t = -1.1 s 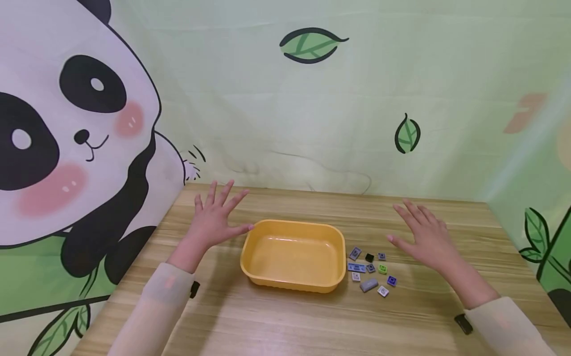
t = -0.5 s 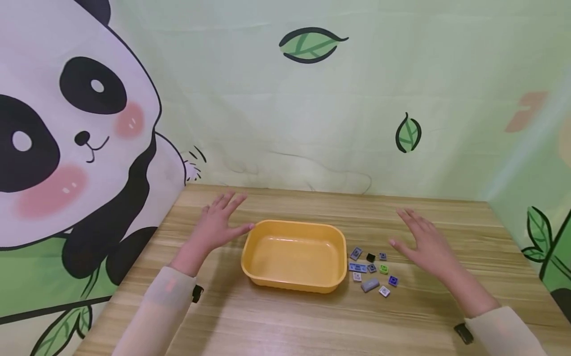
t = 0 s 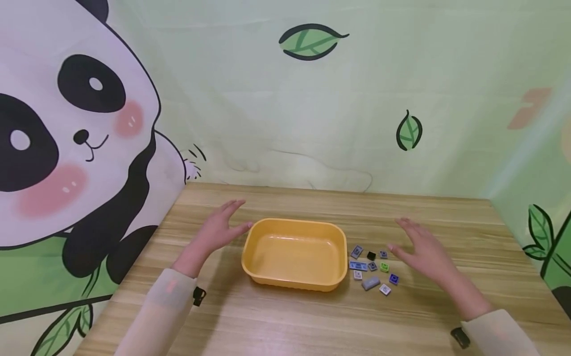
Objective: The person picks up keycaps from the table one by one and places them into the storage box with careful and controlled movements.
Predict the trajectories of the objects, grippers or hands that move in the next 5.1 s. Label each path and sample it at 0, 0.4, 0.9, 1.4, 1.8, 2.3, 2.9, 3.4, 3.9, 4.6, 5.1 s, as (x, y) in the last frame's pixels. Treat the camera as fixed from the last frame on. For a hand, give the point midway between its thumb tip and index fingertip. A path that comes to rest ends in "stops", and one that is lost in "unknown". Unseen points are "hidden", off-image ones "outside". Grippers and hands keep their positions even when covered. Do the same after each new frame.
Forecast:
dark blue keycap: (393, 279) (393, 279) (393, 279) (393, 279) (393, 279) (393, 279) (394, 277) (395, 276) (395, 272) (393, 265) (385, 259)
left hand: (248, 209) (248, 213) (248, 217) (250, 222) (251, 227) (252, 234) stops
right hand: (381, 227) (380, 236) (380, 249) (382, 260) (385, 266) (383, 271) (381, 272) (380, 270) (381, 268) (379, 261) (372, 255)

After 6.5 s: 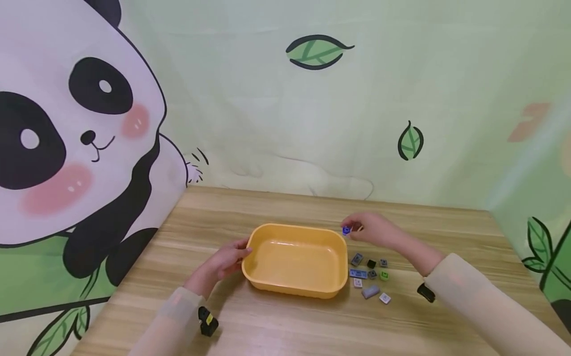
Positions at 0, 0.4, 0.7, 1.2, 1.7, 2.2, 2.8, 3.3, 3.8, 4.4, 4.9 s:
dark blue keycap: (346, 230) (327, 219) (316, 214) (298, 217) (284, 226) (278, 237) (268, 255) (264, 265) (260, 269) stops
right hand: (336, 227) (318, 217) (308, 214) (292, 216) (278, 225) (274, 235) (265, 250) (261, 259) (258, 264) stops

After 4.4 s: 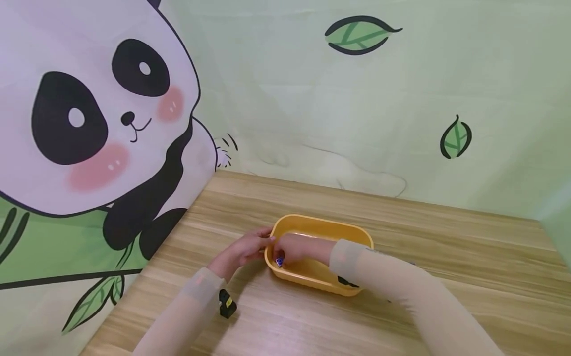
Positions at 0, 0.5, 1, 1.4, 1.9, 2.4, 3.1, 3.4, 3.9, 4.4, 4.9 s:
right hand: (279, 256) (280, 254) (286, 237) (297, 224) (323, 219) (361, 229) (396, 265) (402, 278) (404, 288) (401, 292) (398, 293)

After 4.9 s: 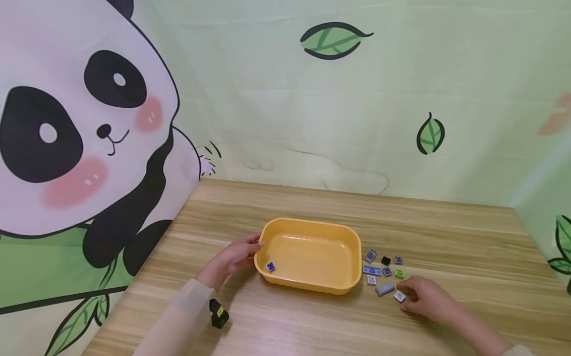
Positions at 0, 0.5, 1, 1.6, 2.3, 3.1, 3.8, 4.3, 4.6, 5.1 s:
white keycap: (400, 297) (400, 297) (399, 296) (404, 294) (404, 289) (398, 274) (375, 261) (358, 251) (350, 247) (339, 240)
right hand: (386, 287) (385, 288) (385, 288) (389, 286) (391, 281) (385, 268) (363, 256) (348, 248) (340, 243) (330, 236)

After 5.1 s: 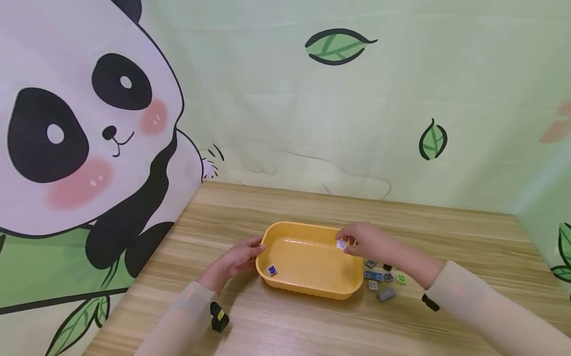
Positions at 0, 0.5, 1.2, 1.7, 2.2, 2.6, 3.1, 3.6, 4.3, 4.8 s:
white keycap: (342, 244) (328, 239) (312, 232) (298, 226) (287, 231) (281, 239) (280, 248) (279, 254) stops
right hand: (332, 240) (320, 236) (306, 228) (293, 224) (285, 229) (279, 236) (279, 245) (277, 250) stops

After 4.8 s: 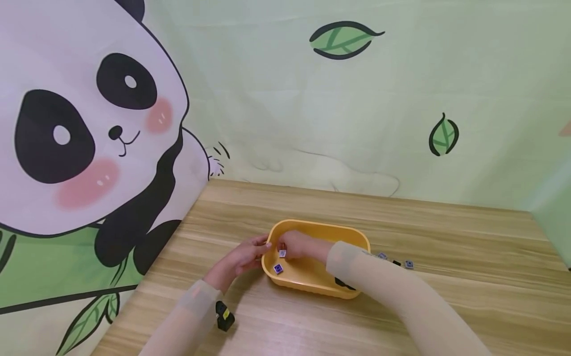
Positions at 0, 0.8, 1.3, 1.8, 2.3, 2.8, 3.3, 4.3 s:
right hand: (281, 249) (280, 249) (280, 244) (283, 226) (289, 219) (307, 225) (336, 233) (397, 255)

